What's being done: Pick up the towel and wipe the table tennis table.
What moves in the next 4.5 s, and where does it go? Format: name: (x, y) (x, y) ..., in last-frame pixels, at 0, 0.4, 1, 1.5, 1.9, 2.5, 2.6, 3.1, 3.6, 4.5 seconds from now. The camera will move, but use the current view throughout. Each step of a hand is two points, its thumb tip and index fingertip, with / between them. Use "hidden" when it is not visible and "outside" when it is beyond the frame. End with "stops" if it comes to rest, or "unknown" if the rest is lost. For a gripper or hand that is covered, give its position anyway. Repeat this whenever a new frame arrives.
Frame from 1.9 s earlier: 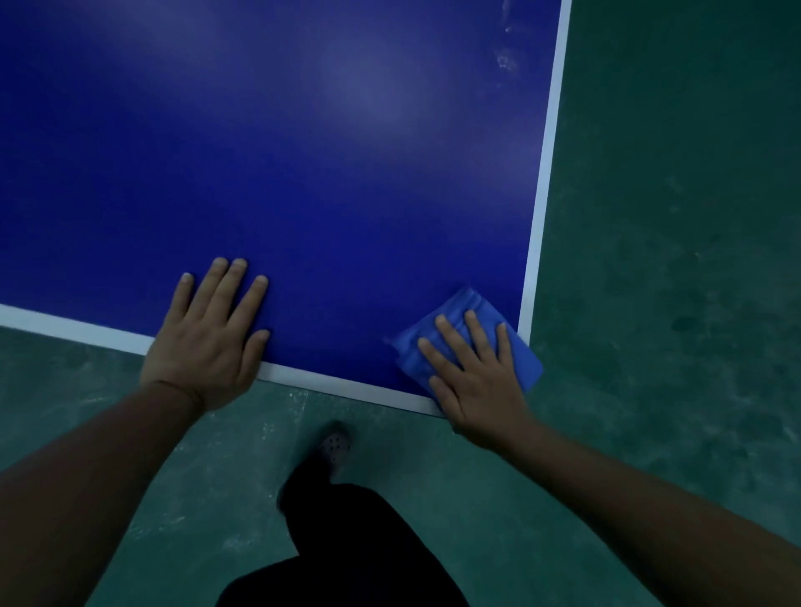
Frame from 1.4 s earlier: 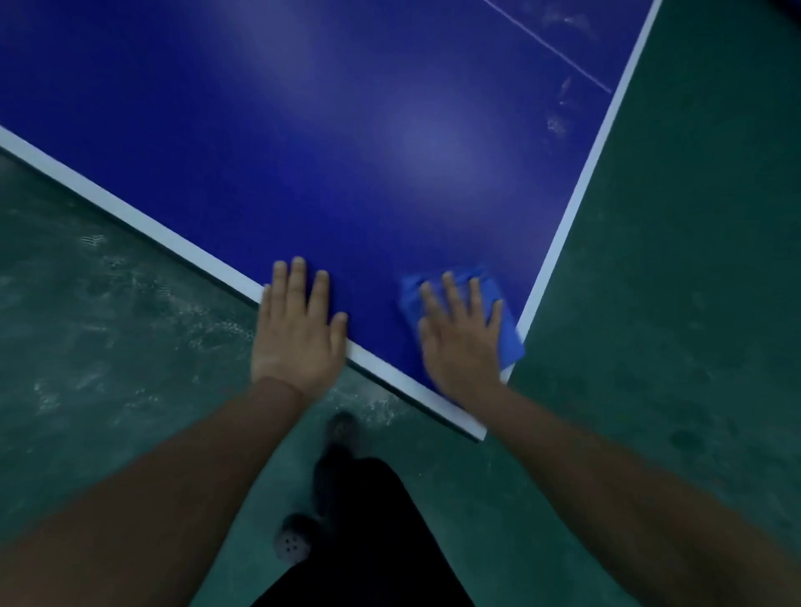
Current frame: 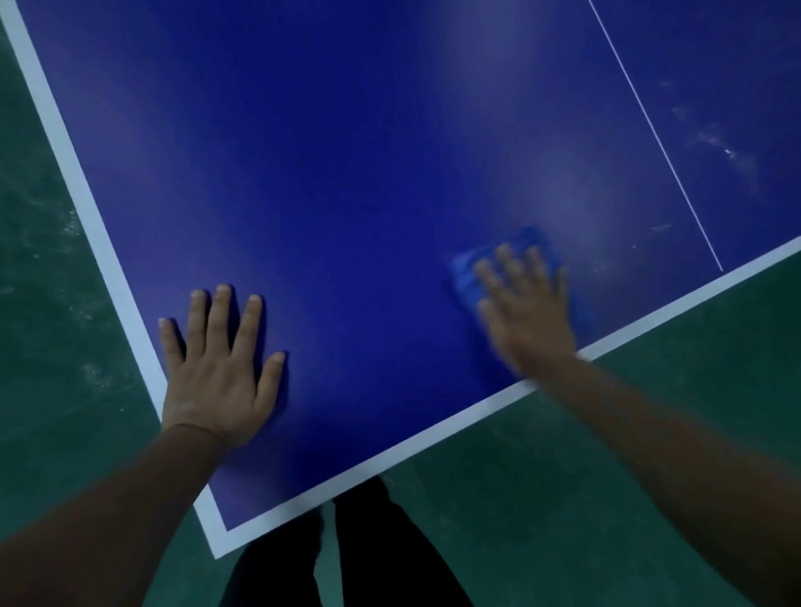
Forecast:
folded blue towel: (518, 292) (405, 384) (320, 434) (320, 448) (317, 325) (277, 285) (264, 241) (272, 425) (493, 355) (469, 303)
left hand: (276, 348)/(248, 299) (274, 348)/(248, 298) (191, 436)/(172, 377) (186, 443)/(164, 384) (183, 442)/(159, 385) (160, 461)/(166, 412) (147, 461)/(159, 411) (126, 484)/(130, 436) (300, 493)/(279, 432) (372, 417)/(321, 385)
right hand: (484, 297)/(483, 260) (371, 416)/(359, 374) (279, 477)/(264, 430) (280, 485)/(270, 437) (271, 342)/(268, 298) (240, 308)/(223, 271) (218, 247)/(210, 205) (235, 455)/(224, 410) (458, 341)/(470, 302) (438, 327)/(418, 290)

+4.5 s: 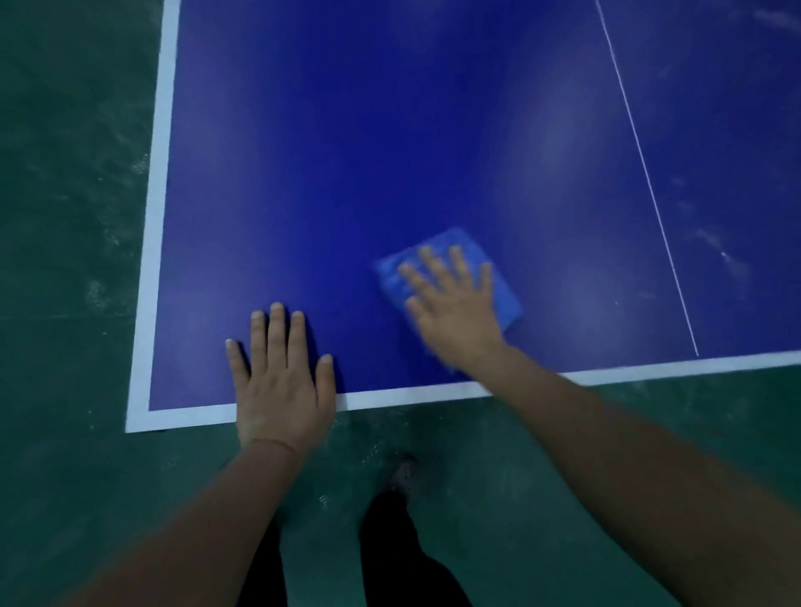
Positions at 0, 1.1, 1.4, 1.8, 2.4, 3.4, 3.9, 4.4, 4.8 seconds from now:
folded blue towel: (449, 293) (416, 214) (506, 206) (411, 310) (502, 326) (585, 317) (635, 248) (700, 308) (685, 327)
left hand: (325, 355)/(291, 315) (328, 360)/(295, 323) (328, 359)/(296, 320) (329, 360)/(296, 323) (415, 365)/(394, 324) (472, 364)/(450, 318) (474, 364)/(449, 320) (477, 363)/(452, 319) (474, 363)/(455, 317)
right hand: (414, 301)/(409, 270) (380, 200)/(398, 169) (478, 191)/(495, 167) (376, 327)/(373, 291) (470, 339)/(462, 303) (556, 299)/(568, 268) (613, 225)/(628, 204) (678, 284)/(692, 264) (657, 310)/(662, 279)

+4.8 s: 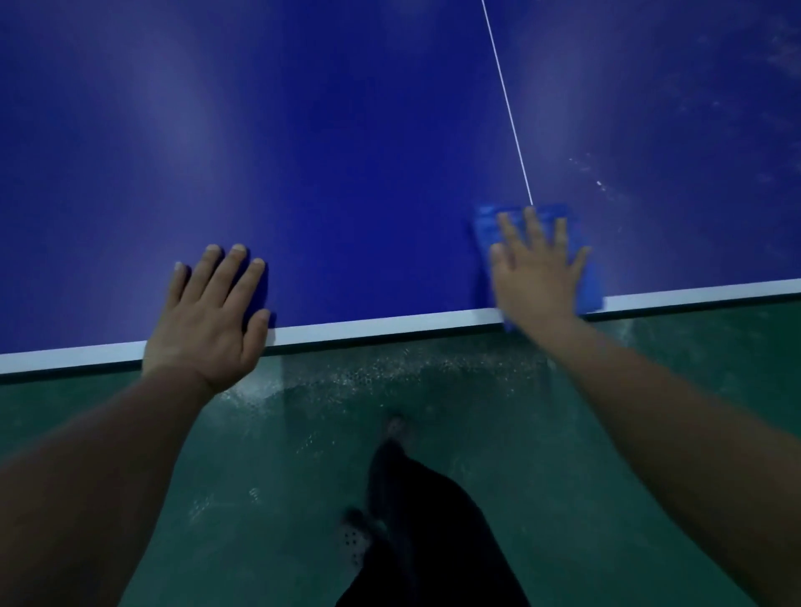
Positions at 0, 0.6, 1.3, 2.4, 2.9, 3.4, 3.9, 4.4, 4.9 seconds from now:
folded blue towel: (537, 263) (614, 231) (748, 235) (671, 132) (674, 163) (638, 219) (586, 165) (534, 100) (587, 88)
left hand: (261, 308)/(250, 260) (432, 287)/(399, 245) (485, 284)/(453, 249) (478, 284)/(444, 248) (480, 285)/(444, 248) (483, 280)/(444, 245) (473, 246)/(442, 216) (450, 130)/(419, 102) (449, 135)/(416, 108)
right hand: (501, 244)/(512, 210) (581, 218)/(587, 186) (722, 210)/(735, 193) (643, 119)/(652, 98) (641, 156)/(637, 131) (609, 236)/(588, 209) (557, 178)/(539, 156) (509, 103)/(497, 84) (560, 89)/(553, 72)

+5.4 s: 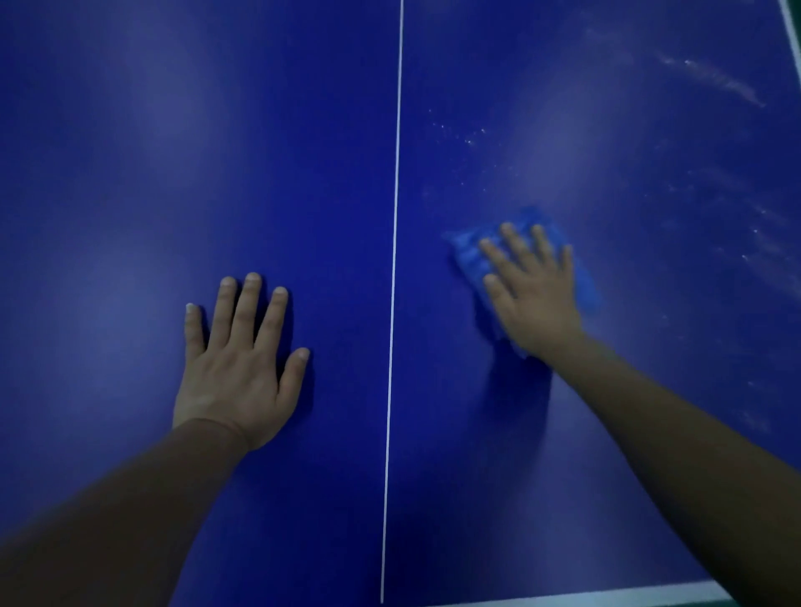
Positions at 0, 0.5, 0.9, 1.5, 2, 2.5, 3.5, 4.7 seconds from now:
folded blue towel: (522, 277) (456, 182) (465, 200) (424, 182) (565, 127) (608, 154) (648, 248) (532, 536)
left hand: (298, 345)/(271, 291) (293, 338)/(264, 289) (361, 276)/(323, 232) (361, 287)/(328, 243) (361, 287)/(327, 244) (361, 286)/(327, 243) (361, 286)/(331, 242) (394, 567)/(365, 494)
right hand: (488, 277)/(486, 244) (428, 183)/(417, 156) (435, 213)/(422, 185) (384, 177)/(386, 139) (534, 102)/(552, 78) (574, 149)/(576, 120) (611, 238)/(613, 205) (494, 567)/(479, 512)

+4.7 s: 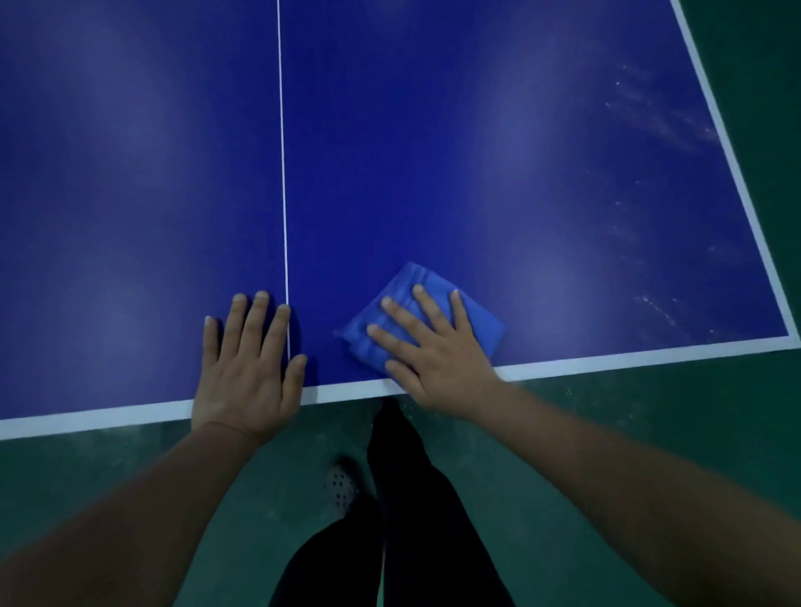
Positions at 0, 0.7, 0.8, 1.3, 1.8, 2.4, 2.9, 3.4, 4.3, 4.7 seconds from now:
folded blue towel: (423, 328) (470, 274) (444, 266) (578, 318) (643, 318) (682, 321) (691, 308) (760, 318) (713, 308) (559, 274)
left hand: (299, 353)/(276, 310) (297, 349)/(277, 310) (297, 349)/(277, 310) (300, 351)/(275, 308) (436, 361)/(408, 317) (540, 345)/(500, 306) (540, 344)/(499, 307) (538, 344)/(498, 307) (538, 343)/(497, 308) (531, 346)/(490, 311)
right hand: (391, 353)/(378, 319) (436, 292)/(423, 259) (409, 262)/(406, 225) (543, 297)/(563, 268) (611, 299)/(627, 270) (647, 315)/(645, 281) (664, 324)/(644, 294) (728, 313)/(715, 286) (679, 299)/(678, 270) (532, 285)/(519, 251)

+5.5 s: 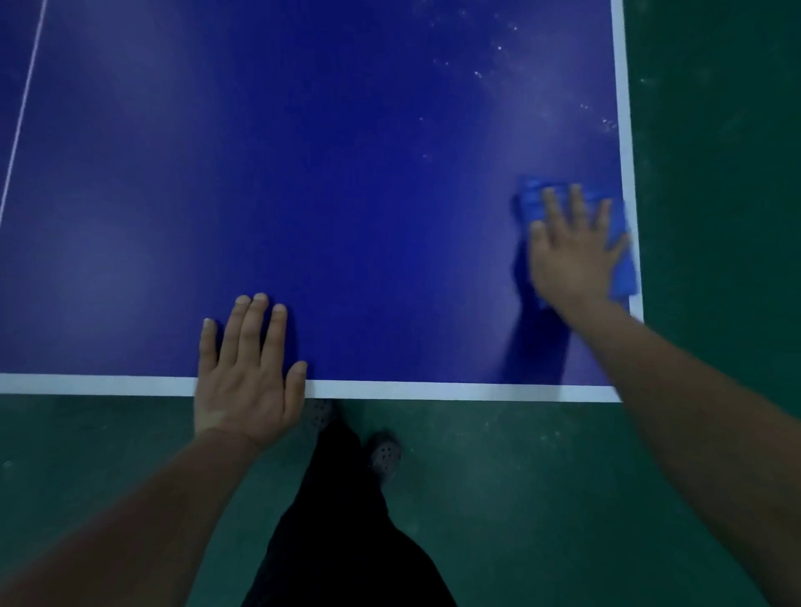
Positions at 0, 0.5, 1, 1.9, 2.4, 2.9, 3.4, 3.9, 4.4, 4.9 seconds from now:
folded blue towel: (577, 242) (363, 247) (532, 148) (531, 185) (453, 230) (271, 255) (268, 246) (221, 192) (217, 219) (490, 224)
left hand: (297, 358)/(269, 308) (299, 359)/(272, 310) (300, 362)/(274, 313) (417, 325)/(358, 300) (407, 327)/(351, 305) (361, 375)/(303, 385) (359, 391)/(302, 385) (360, 382)/(304, 382) (355, 381)/(306, 383) (358, 388)/(314, 379)
right hand: (540, 226)/(553, 193) (314, 251)/(321, 212) (497, 128)/(515, 101) (504, 214)/(484, 183) (434, 267)/(405, 240) (291, 305)/(250, 307) (272, 298)/(229, 288) (185, 226)/(149, 198) (186, 256)/(148, 226) (472, 267)/(442, 245)

